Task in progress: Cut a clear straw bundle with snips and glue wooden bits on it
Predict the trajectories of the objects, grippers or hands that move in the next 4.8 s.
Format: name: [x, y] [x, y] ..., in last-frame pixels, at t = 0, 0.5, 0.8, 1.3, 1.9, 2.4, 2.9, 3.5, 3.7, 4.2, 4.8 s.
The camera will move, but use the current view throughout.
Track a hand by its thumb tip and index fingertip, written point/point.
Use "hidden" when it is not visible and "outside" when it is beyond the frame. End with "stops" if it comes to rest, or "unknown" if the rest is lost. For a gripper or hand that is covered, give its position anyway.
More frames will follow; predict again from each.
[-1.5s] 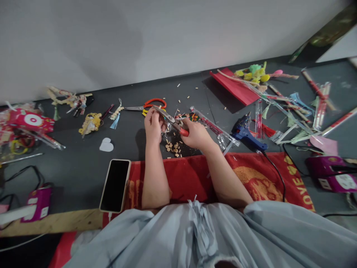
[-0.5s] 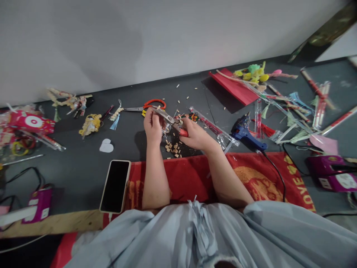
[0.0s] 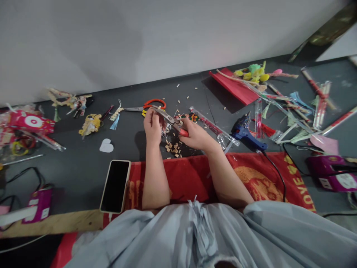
left hand: [158, 108]/[159, 117] [159, 108]/[161, 114] [160, 108]/[163, 115] [158, 109]/[160, 113] [158, 108]/[157, 119] [160, 108]/[162, 114] [160, 111]/[161, 110] [160, 111]/[162, 110] [160, 110]/[162, 111] [157, 110]/[161, 112] [153, 107]/[161, 116]

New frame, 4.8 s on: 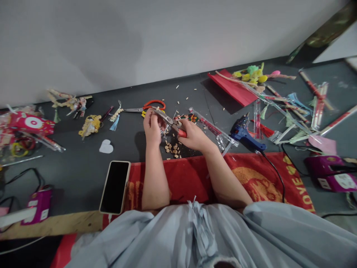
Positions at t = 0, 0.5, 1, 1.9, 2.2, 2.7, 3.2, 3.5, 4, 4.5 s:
red-handled snips: [175, 127] [176, 125] [176, 125] [182, 118] [188, 113] [208, 104] [206, 102] [203, 100] stops
left hand: [153, 108]/[160, 117] [156, 110]/[163, 113] [158, 112]/[161, 111] [157, 114]/[159, 124] [161, 114]/[164, 115] [167, 112]/[165, 113] [168, 83]/[165, 86] [165, 77]/[163, 82] [165, 80]/[162, 82] unknown
right hand: [181, 137]/[176, 125] [182, 135]/[179, 126] [182, 135]/[179, 130] [184, 129]/[186, 129] [184, 125]/[186, 125] [197, 115]/[197, 111] [196, 111]/[195, 110] stops

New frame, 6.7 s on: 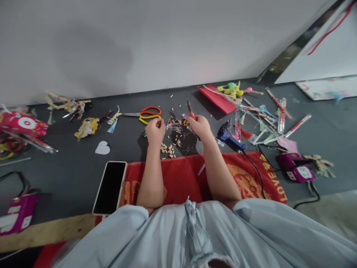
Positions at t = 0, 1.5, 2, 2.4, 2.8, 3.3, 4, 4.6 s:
left hand: [162, 121]/[163, 121] [167, 116]/[171, 116] [179, 123]/[179, 120] [184, 125]/[178, 126] [173, 118]/[175, 127] [181, 124]/[177, 119] [170, 120]/[169, 118] [172, 120]/[172, 119]

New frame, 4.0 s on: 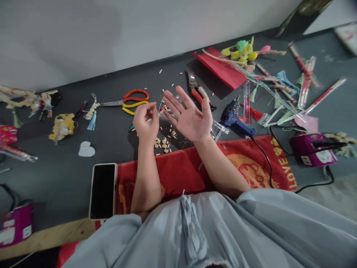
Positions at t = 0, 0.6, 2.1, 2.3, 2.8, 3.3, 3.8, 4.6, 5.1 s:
left hand: [158, 109]/[156, 106] [161, 110]/[160, 108] [165, 112]/[163, 114] [159, 108]/[160, 114] [154, 110]/[155, 105] [168, 112]/[167, 109] stops
right hand: [206, 94]/[177, 85] [206, 95]/[176, 84] [197, 97]/[169, 91] [195, 98]/[167, 92] [206, 96]/[178, 88] [206, 96]/[177, 88] [206, 99]/[179, 87] [204, 100]/[178, 91] [203, 100]/[176, 91]

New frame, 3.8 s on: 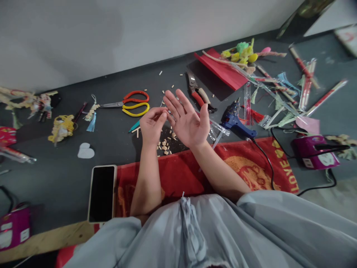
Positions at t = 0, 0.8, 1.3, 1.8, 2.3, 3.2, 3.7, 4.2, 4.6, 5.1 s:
left hand: [167, 114]/[166, 110] [167, 112]/[167, 110] [169, 112]/[166, 111] [157, 106]/[158, 109] [168, 111]/[167, 110] [173, 118]/[174, 117] [174, 118]/[174, 119] [174, 119]/[175, 119] [176, 118]/[174, 119] [178, 120]/[176, 120]
right hand: [207, 101]/[179, 89] [205, 102]/[178, 93] [204, 102]/[177, 93] [201, 101]/[175, 92] [192, 104]/[178, 91] [173, 118]/[177, 97] [174, 120]/[177, 97] [174, 119]/[177, 97] [173, 117]/[178, 99] [174, 118]/[178, 101]

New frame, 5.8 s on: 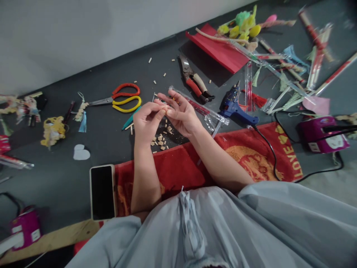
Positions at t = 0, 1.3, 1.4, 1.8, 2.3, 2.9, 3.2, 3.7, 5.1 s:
left hand: [167, 111]/[167, 111] [161, 106]/[164, 109] [159, 105]/[164, 109] [161, 108]/[164, 105] [164, 110]/[167, 108] [154, 102]/[158, 104] [145, 107]/[143, 112] [147, 108]/[144, 111] [163, 114]/[167, 113]
right hand: [164, 111]/[168, 93] [165, 111]/[172, 89] [164, 110]/[172, 89] [167, 109]/[174, 89] [166, 109]/[172, 90] [180, 95]/[173, 89] [194, 87]/[171, 87] [200, 85]/[172, 84] [239, 57]/[236, 77]

